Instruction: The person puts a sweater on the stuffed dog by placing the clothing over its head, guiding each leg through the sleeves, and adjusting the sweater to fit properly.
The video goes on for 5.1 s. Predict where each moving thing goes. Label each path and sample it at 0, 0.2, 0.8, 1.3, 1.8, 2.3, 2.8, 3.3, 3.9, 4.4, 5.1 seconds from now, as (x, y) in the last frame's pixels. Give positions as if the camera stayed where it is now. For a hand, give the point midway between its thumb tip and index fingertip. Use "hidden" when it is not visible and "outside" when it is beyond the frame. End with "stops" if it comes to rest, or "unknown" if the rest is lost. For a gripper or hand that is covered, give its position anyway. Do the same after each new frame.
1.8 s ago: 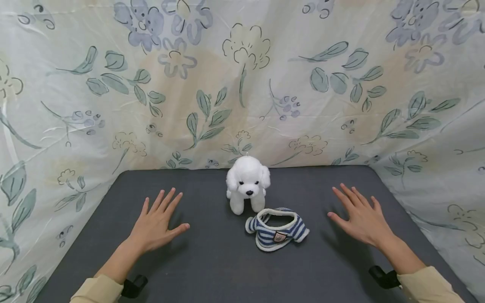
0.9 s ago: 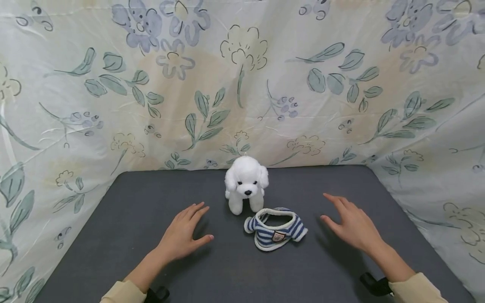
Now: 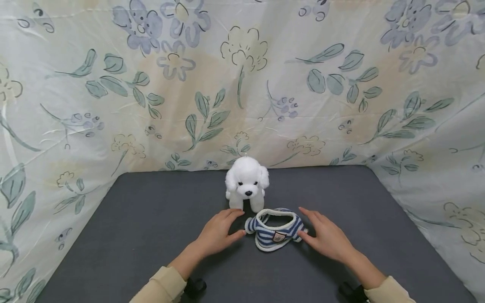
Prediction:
blue and white striped sweater: (276, 230) (276, 230) (275, 230) (274, 231) (274, 231) (273, 233) (268, 231) (266, 213) (258, 173) (246, 158) (245, 162)
left hand: (247, 223) (250, 221) (259, 221) (260, 222) (257, 222) (255, 226) (248, 226) (240, 211) (232, 173) (222, 152) (222, 155)
right hand: (301, 222) (298, 222) (294, 222) (291, 226) (293, 225) (293, 225) (290, 221) (289, 202) (282, 162) (268, 145) (265, 147)

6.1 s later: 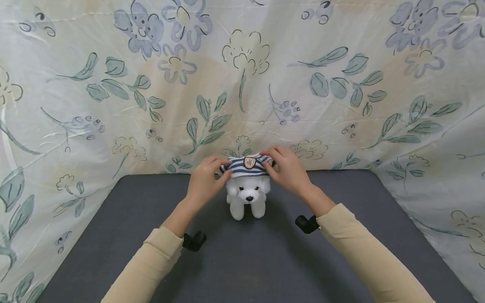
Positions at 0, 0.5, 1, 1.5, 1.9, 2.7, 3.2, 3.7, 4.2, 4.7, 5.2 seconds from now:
blue and white striped sweater: (246, 166) (247, 165) (247, 169) (247, 178) (247, 185) (248, 198) (248, 198) (249, 197) (250, 198) (250, 203) (249, 203)
left hand: (232, 168) (240, 176) (237, 180) (237, 193) (238, 200) (240, 211) (239, 211) (239, 190) (244, 176) (243, 180) (239, 184)
right hand: (263, 160) (259, 175) (264, 177) (265, 191) (266, 200) (264, 211) (265, 210) (266, 185) (255, 175) (259, 180) (260, 183)

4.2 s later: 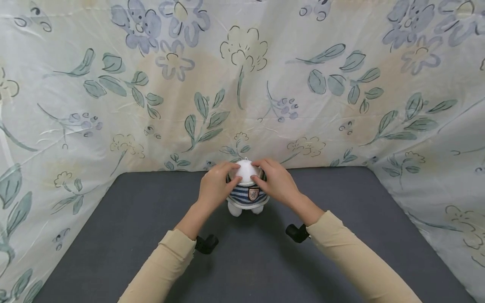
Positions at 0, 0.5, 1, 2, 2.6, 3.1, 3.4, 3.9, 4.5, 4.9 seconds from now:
blue and white striped sweater: (248, 194) (248, 200) (247, 200) (245, 202) (245, 202) (243, 204) stops
right hand: (253, 172) (257, 177) (258, 180) (256, 182) (255, 183) (256, 184) (258, 187) (258, 189) (259, 184) (260, 183)

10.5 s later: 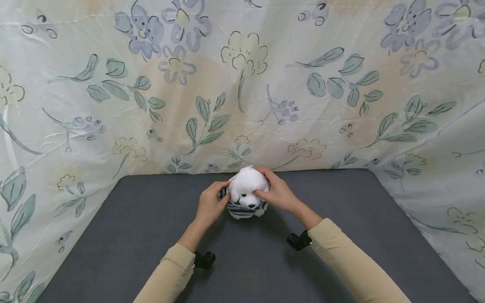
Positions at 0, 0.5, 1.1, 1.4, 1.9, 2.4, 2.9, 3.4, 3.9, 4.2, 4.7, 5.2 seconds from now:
white stuffed dog: (248, 192) (248, 192) (247, 192) (246, 191) (247, 192) (246, 192) (248, 200) (253, 210) (255, 224) stops
blue and white striped sweater: (242, 211) (243, 211) (246, 211) (245, 212) (245, 211) (245, 211) (248, 214) (251, 213) (254, 209) (254, 207) (253, 204) (251, 204)
left hand: (231, 190) (233, 192) (232, 194) (235, 193) (237, 191) (238, 193) (239, 197) (244, 203) (245, 209) (244, 210) (243, 209) (237, 202)
right hand: (255, 182) (255, 180) (262, 191) (257, 192) (254, 190) (255, 190) (257, 191) (260, 197) (263, 205) stops

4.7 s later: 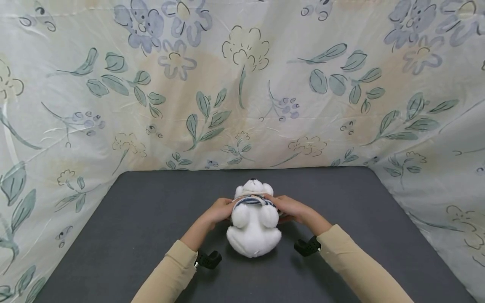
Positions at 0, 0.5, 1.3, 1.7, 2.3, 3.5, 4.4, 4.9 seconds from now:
white stuffed dog: (254, 219) (252, 219) (249, 221) (245, 222) stops
left hand: (243, 206) (237, 199) (255, 200) (251, 193) (249, 188) (248, 198) (255, 201) (257, 205)
right hand: (266, 203) (265, 202) (263, 202) (267, 197) (258, 199) (260, 197) (253, 201) (255, 205)

